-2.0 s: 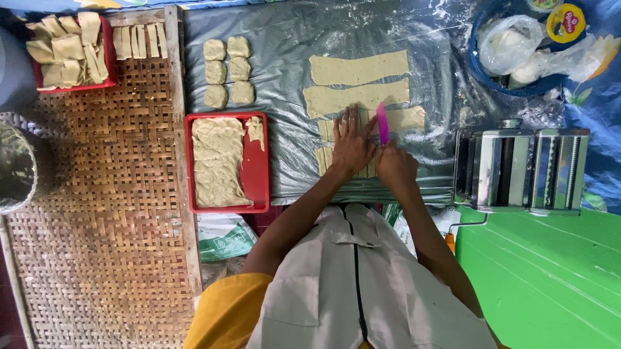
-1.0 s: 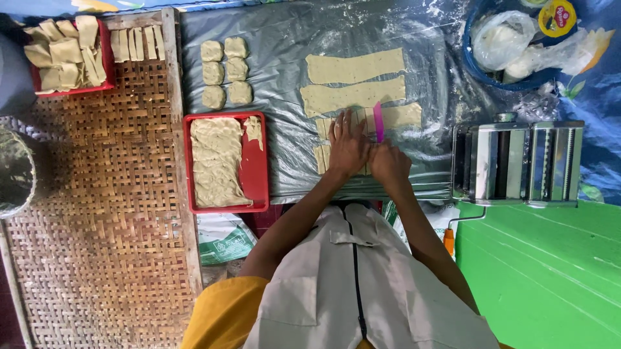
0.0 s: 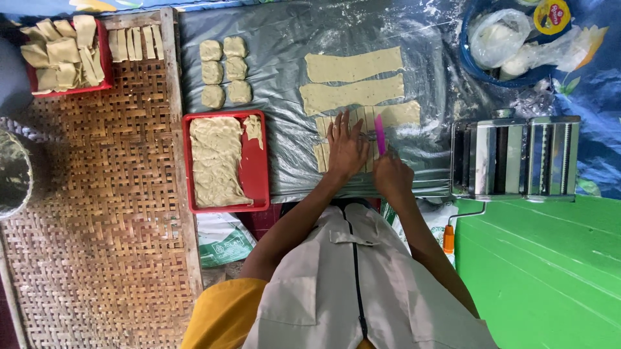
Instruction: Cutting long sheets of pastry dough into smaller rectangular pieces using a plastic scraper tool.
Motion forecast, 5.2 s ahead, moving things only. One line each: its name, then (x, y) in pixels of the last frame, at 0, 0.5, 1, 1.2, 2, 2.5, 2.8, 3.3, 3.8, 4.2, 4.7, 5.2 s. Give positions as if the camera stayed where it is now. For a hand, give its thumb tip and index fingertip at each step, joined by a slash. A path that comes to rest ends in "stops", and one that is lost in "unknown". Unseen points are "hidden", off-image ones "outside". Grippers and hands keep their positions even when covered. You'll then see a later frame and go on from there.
pink plastic scraper: (380, 135) (380, 142) (392, 127) (388, 124) (385, 123) (382, 122) (382, 125) (386, 131) (389, 142) (396, 123) (393, 122) (390, 118)
left hand: (364, 142)/(362, 122) (364, 141)/(363, 123) (371, 145)/(373, 121) (376, 141)/(379, 118) (376, 143)/(377, 119) (376, 143)/(377, 119) (376, 143)/(376, 119) (375, 142)/(372, 123) (372, 140)/(370, 122) (374, 141)/(379, 118) (380, 143)/(384, 117) (382, 143)/(385, 118)
right hand: (376, 161)/(383, 164) (382, 168)/(390, 165) (390, 150)/(397, 158) (388, 147)/(394, 153) (382, 147)/(387, 151) (379, 151)/(386, 153) (380, 152)/(386, 155) (384, 159)/(390, 161) (390, 165)/(396, 167) (394, 148)/(398, 154) (392, 146)/(396, 151) (385, 144)/(391, 146)

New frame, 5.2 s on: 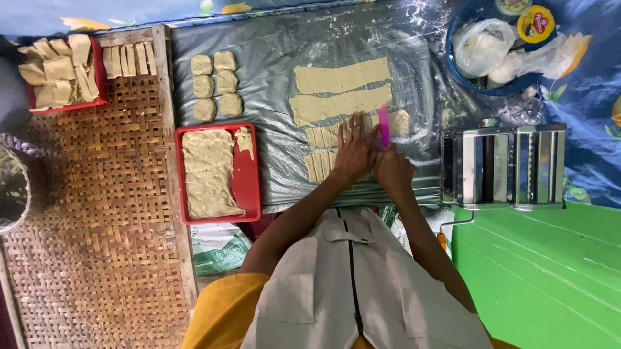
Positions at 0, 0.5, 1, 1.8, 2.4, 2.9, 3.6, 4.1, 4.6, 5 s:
pink plastic scraper: (384, 126) (386, 131) (389, 132) (392, 123) (397, 123) (396, 125) (395, 124) (399, 121) (407, 121) (407, 120)
right hand: (381, 152)/(387, 154) (383, 159)/(390, 159) (386, 159)/(394, 159) (391, 147)/(395, 153) (398, 145)/(401, 152) (397, 148)/(401, 153) (394, 149)/(398, 153) (398, 143)/(401, 150) (405, 142)/(409, 150) (405, 142)/(410, 149)

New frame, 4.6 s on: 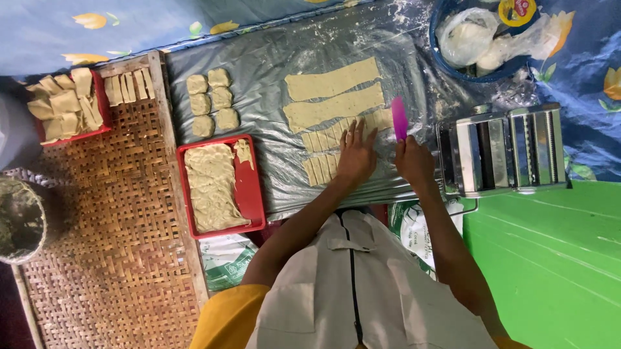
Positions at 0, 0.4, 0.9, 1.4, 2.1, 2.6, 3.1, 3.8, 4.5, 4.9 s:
pink plastic scraper: (399, 119) (399, 118) (395, 121) (394, 122) (396, 119) (397, 115) (408, 116) (406, 106) stops
left hand: (373, 153)/(376, 131) (379, 158)/(381, 135) (378, 155)/(382, 134) (380, 155)/(383, 135) (374, 153)/(378, 135) (367, 156)/(372, 136) (368, 158)/(374, 141) (396, 132)/(396, 109) (396, 127)/(401, 104) (397, 127)/(400, 105)
right hand: (399, 140)/(404, 148) (398, 140)/(405, 147) (397, 144)/(402, 148) (395, 145)/(400, 148) (396, 143)/(401, 149) (394, 139)/(398, 146) (404, 140)/(409, 148) (406, 132)/(409, 134) stops

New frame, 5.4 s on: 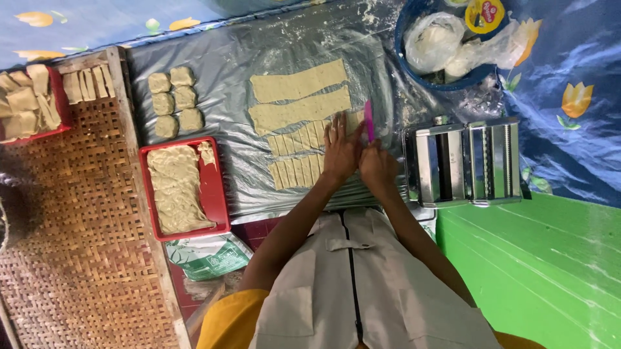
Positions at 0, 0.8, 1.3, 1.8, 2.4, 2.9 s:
pink plastic scraper: (369, 121) (381, 128) (380, 130) (386, 133) (395, 137) (395, 140)
left hand: (362, 146)/(365, 124) (361, 140)/(365, 125) (364, 137)/(369, 128) (361, 135)/(363, 128) (356, 107)/(357, 104) (372, 129)/(375, 126)
right hand: (367, 149)/(372, 150) (378, 154)/(380, 161) (376, 155)/(380, 162) (382, 159)/(382, 167) (388, 162)/(384, 169) (388, 169)/(382, 176)

